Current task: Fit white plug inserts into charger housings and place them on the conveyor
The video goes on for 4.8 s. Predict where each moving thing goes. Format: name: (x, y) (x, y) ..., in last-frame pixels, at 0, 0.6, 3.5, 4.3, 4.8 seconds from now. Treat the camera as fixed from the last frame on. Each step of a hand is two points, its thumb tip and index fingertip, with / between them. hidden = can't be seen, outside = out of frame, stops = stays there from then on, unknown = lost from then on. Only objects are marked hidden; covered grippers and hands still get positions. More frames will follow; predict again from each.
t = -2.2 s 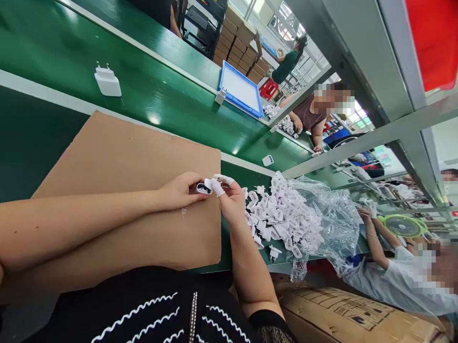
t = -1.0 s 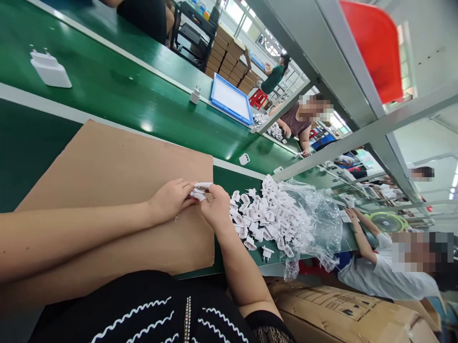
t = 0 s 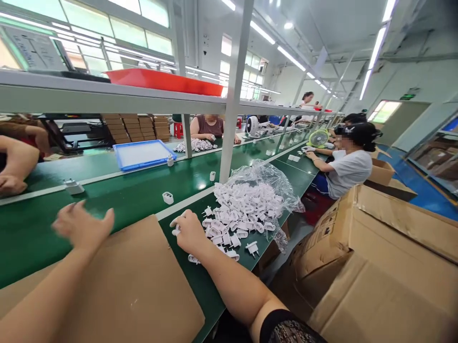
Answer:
white charger housing: (73, 243) (48, 244) hidden hidden hidden
white charger housing: (167, 197) (151, 206) outside stops
white charger housing: (213, 176) (213, 176) (213, 176) (156, 264) (159, 264)
white plug insert: (72, 238) (43, 238) hidden hidden hidden
white plug insert: (176, 231) (166, 237) outside stops
white plug insert: hidden hidden (149, 251) (134, 272) (140, 270)
left hand: (125, 205)/(106, 198) (164, 210)/(153, 207) outside (151, 275)/(150, 269) (144, 276)/(148, 269)
right hand: (179, 232)/(172, 225) (158, 247)/(162, 232) (150, 250)/(159, 234) (151, 263)/(138, 261) (162, 264)/(145, 271)

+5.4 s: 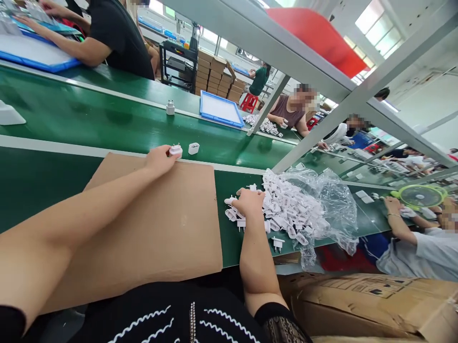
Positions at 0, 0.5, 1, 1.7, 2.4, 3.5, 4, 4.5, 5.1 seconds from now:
white charger housing: (175, 152) (141, 138) (141, 138) (141, 138) (141, 138) hidden hidden hidden hidden
white charger housing: (193, 149) (202, 146) (226, 184) (192, 190) (185, 190) hidden hidden hidden hidden
white plug insert: (176, 148) (142, 133) (142, 133) (142, 133) (142, 133) hidden hidden hidden hidden
white plug insert: (233, 201) (224, 186) (220, 179) (207, 187) (197, 191) hidden hidden hidden hidden
large cardboard box: (372, 310) (372, 310) (372, 310) (372, 310) (372, 310) (372, 310) outside outside outside
left hand: (179, 156)/(173, 154) (199, 150)/(187, 134) (209, 187)/(205, 179) (203, 200)/(199, 195) (202, 200)/(196, 198) unknown
right hand: (231, 200)/(237, 198) (224, 186)/(225, 182) (218, 179)/(219, 178) (204, 189)/(206, 181) (204, 192)/(198, 187) (230, 251)/(232, 238) unknown

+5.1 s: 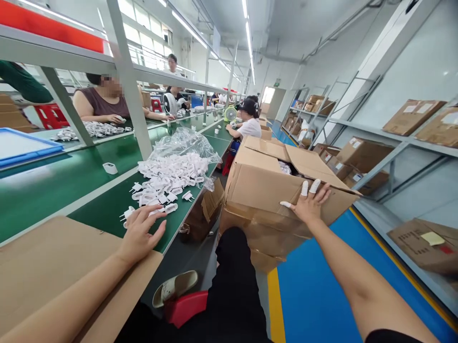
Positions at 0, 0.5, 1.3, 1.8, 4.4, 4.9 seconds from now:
large cardboard box: (283, 181) (281, 186) (273, 173) (272, 171) (274, 172) (223, 190)
left hand: (163, 222)/(166, 217) (163, 224)/(167, 222) (168, 226)/(168, 225) (170, 227)/(171, 224) unknown
right hand: (285, 200)/(304, 183) (283, 202)/(306, 184) (270, 194)/(283, 176) (271, 197)/(283, 176) (291, 198)/(299, 179) (216, 205)/(217, 188)

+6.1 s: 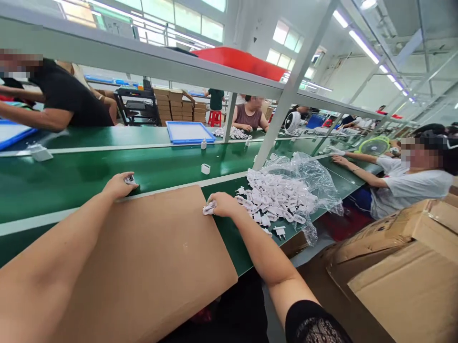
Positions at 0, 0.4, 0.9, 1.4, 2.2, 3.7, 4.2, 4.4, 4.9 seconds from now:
white charger housing: (164, 199) (178, 210) (176, 219) (166, 223) (157, 223) hidden hidden hidden (26, 218)
white charger housing: (205, 169) (205, 169) (205, 169) (205, 169) (205, 169) (205, 169) (195, 189) (190, 197) (178, 219)
white plug insert: (210, 207) (209, 209) (208, 208) (200, 203) (176, 213) hidden hidden hidden (74, 191)
white plug insert: hidden hidden hidden hidden hidden (216, 196) (200, 195) (199, 192) (202, 200)
right hand: (214, 211)/(209, 205) (210, 212)/(208, 205) (207, 215)/(207, 207) (205, 198)/(208, 194) (185, 205)/(185, 206) (220, 204)/(220, 198) (208, 199)/(206, 193) (208, 196)/(207, 186) (200, 204)/(198, 189)

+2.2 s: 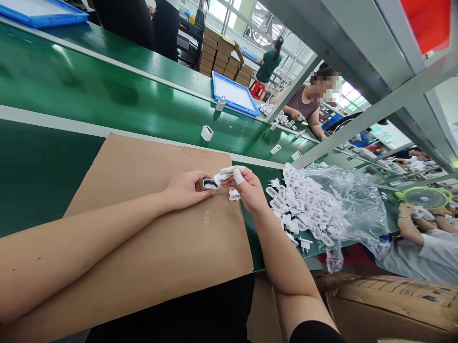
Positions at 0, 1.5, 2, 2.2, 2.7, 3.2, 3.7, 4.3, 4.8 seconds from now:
white charger housing: (210, 184) hidden hidden hidden (43, 97) stops
white charger housing: (207, 133) (207, 133) (215, 159) (218, 168) (224, 187) (215, 184) (213, 184) (211, 186) (209, 183)
white plug insert: (220, 178) hidden hidden hidden (111, 95) stops
white plug insert: hidden (263, 177) (252, 174) (255, 172) (246, 175) (225, 178) (226, 180) (217, 181) (215, 181)
right hand: (229, 173)/(225, 173) (254, 185)/(254, 179) (241, 174)/(240, 167) (244, 172)/(246, 160) (235, 177)/(236, 159) (222, 183)/(220, 176) (223, 180)/(223, 166) (225, 182)/(220, 166) (222, 185)/(210, 176)

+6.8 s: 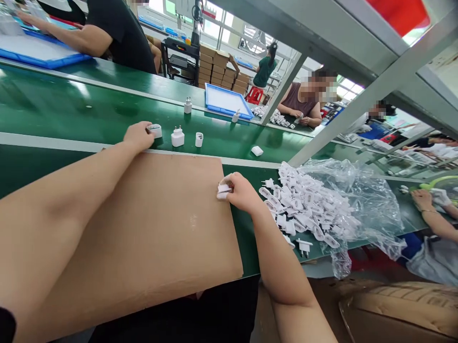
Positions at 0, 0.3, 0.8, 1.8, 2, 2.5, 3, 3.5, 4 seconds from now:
white charger housing: hidden (163, 154) (180, 191) (178, 192) (179, 193) (178, 194) (186, 194) (188, 200) (144, 132)
white plug insert: (223, 191) (216, 187) (214, 183) (191, 189) (192, 190) (191, 191) (197, 190) (196, 192) (146, 126)
right hand: (222, 196)/(221, 187) (211, 188)/(214, 176) (210, 183)/(213, 174) (197, 194)/(189, 187) (201, 191)/(191, 183) (201, 192)/(191, 186) (203, 194)/(194, 186) (194, 193)/(194, 184) (250, 196)/(246, 189)

